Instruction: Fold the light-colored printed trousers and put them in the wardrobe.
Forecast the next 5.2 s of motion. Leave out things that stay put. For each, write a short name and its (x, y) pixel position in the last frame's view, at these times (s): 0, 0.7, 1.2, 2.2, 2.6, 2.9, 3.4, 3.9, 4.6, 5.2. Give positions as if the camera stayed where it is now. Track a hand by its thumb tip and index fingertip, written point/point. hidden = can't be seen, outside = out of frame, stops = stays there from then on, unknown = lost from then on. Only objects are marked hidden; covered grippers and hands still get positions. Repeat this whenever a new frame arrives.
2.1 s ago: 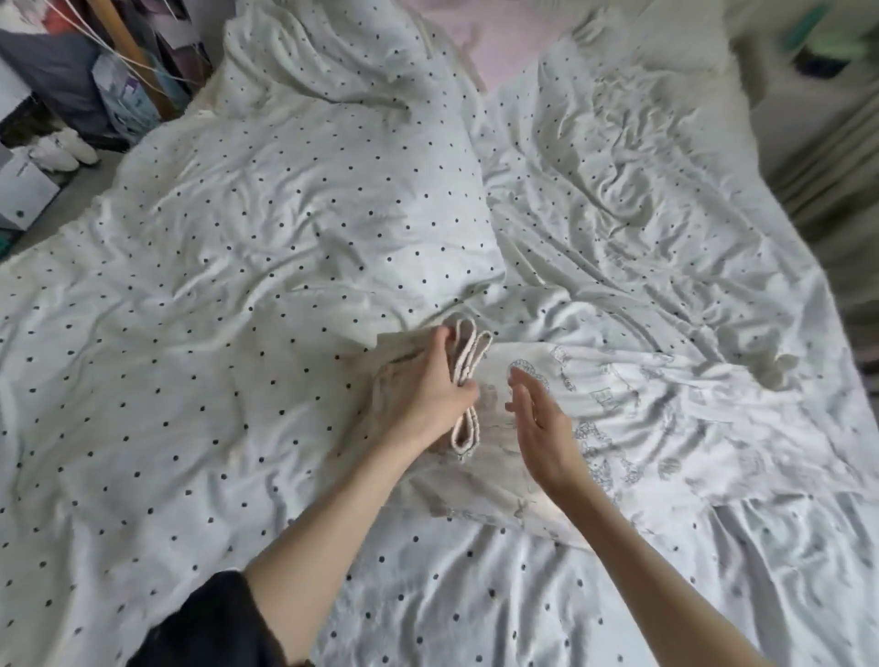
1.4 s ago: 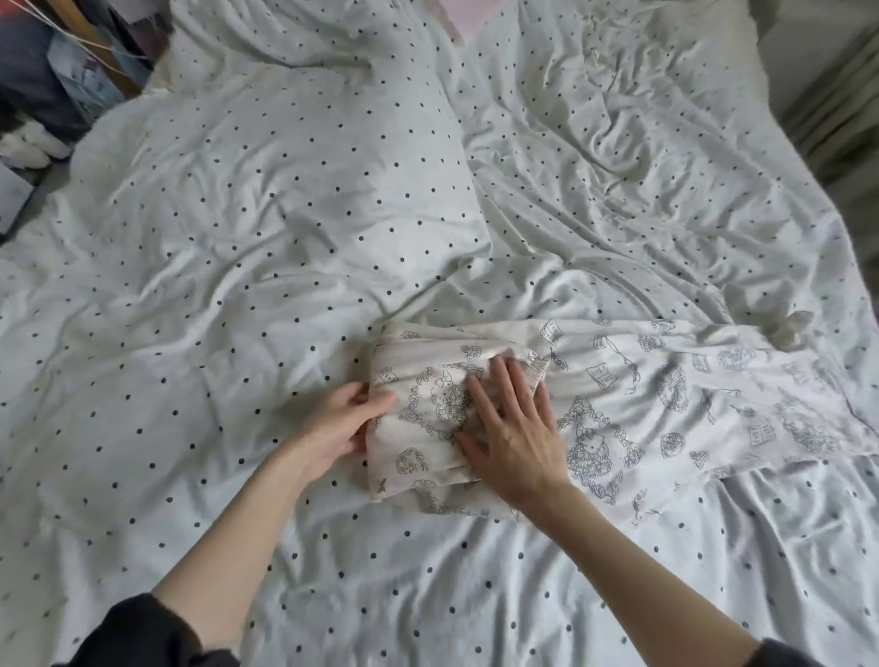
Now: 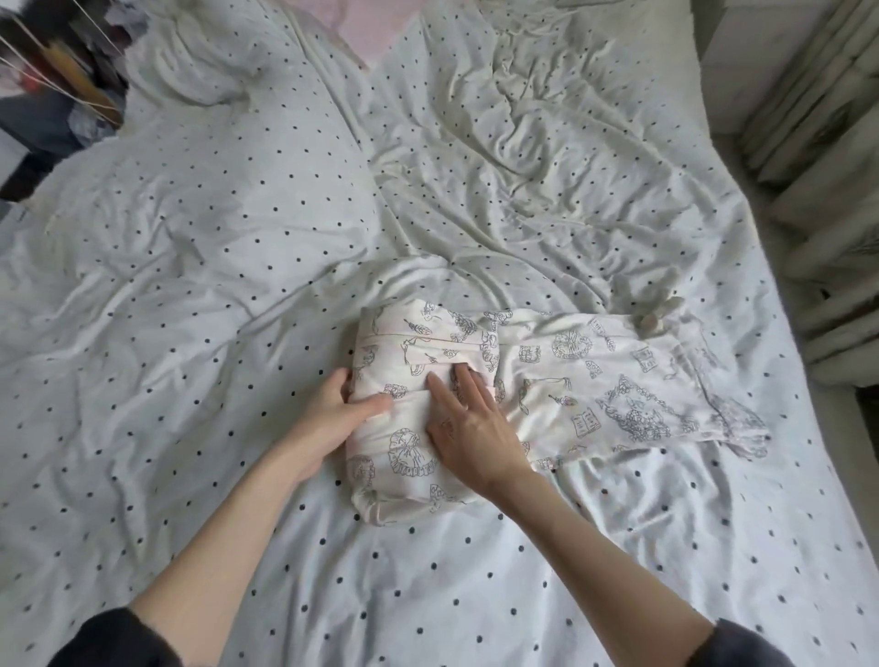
light-colored printed trousers: (529, 399) (524, 389) (524, 403) (566, 408) (564, 411) (564, 412) (503, 440) (415, 469) hidden hidden
left hand: (391, 401)/(378, 382) (516, 366)/(492, 318) (463, 396)/(446, 384) (544, 355)/(545, 320) (531, 369)/(514, 378) (530, 386)/(519, 380) (459, 418)/(454, 407) (339, 477)/(340, 453) unknown
right hand: (432, 416)/(428, 368) (547, 334)/(511, 336) (521, 414)/(515, 376) (560, 437)/(563, 409) (623, 395)/(639, 387) (606, 385)/(609, 395) (551, 413)/(545, 423) (457, 424)/(459, 429) unknown

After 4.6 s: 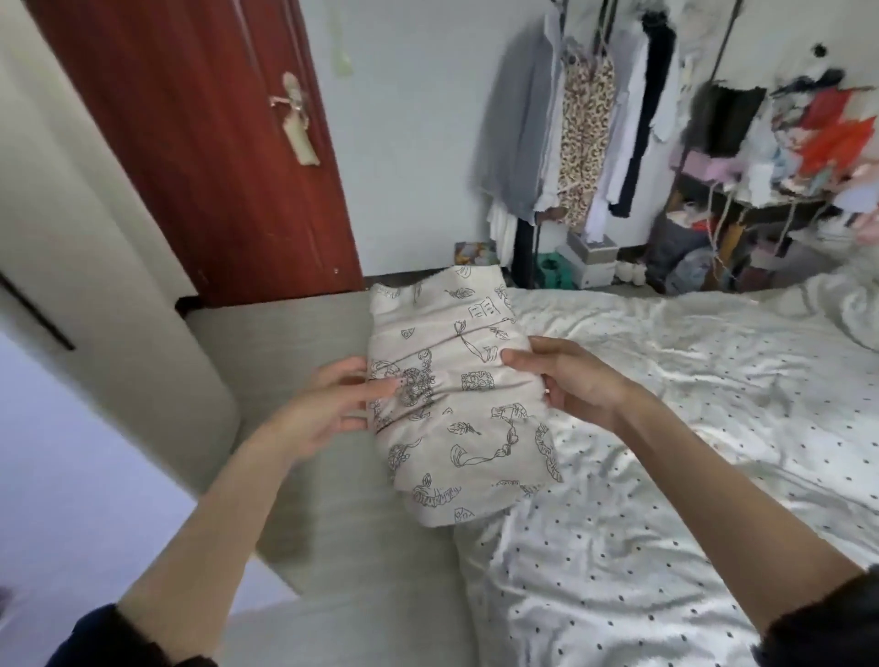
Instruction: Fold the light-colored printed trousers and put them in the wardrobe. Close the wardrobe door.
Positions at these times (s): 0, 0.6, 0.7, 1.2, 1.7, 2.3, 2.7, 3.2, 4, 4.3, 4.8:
light-colored printed trousers: (456, 396) outside outside hidden hidden hidden hidden hidden hidden hidden hidden
left hand: (398, 389)/(399, 378) outside unknown
right hand: (498, 358)/(489, 356) outside outside unknown

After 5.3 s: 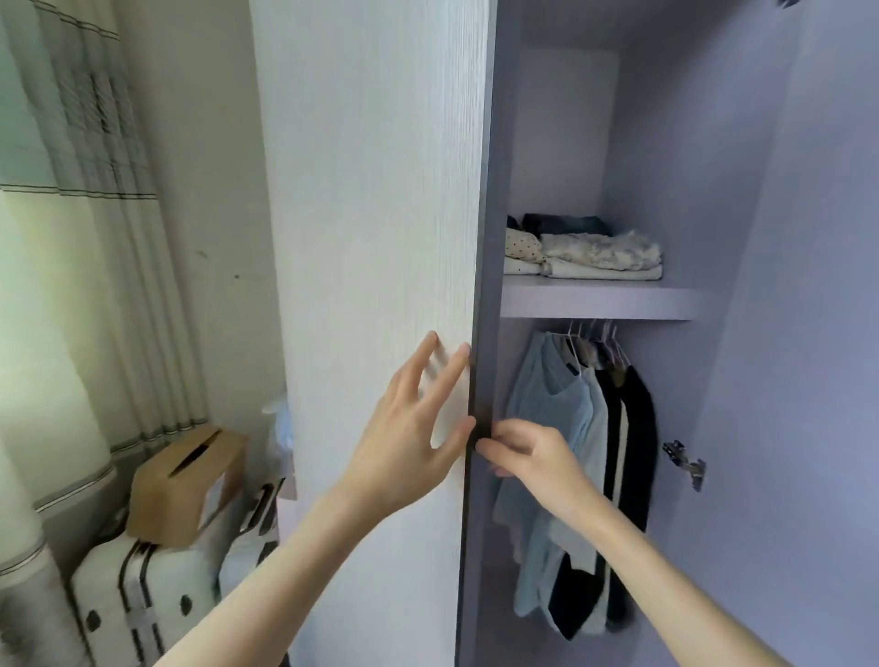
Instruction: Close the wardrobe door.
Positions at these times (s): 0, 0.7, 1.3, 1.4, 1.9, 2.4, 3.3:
wardrobe door with long black handle: (382, 323) (405, 301) (396, 302) (452, 330) stops
plain wardrobe door: (799, 371) (799, 371) (799, 371) (799, 371) (799, 371) outside (682, 282)
left hand: (476, 417)/(471, 342) (484, 364)/(496, 322) (483, 358)/(485, 323) (484, 364)/(482, 336) (797, 452)/(805, 407) outside (575, 377)/(517, 311)
right hand: (476, 445)/(470, 439) (519, 361)/(516, 372) (568, 383)/(559, 372) (600, 398)/(590, 382) outside outside (595, 357)/(622, 291)

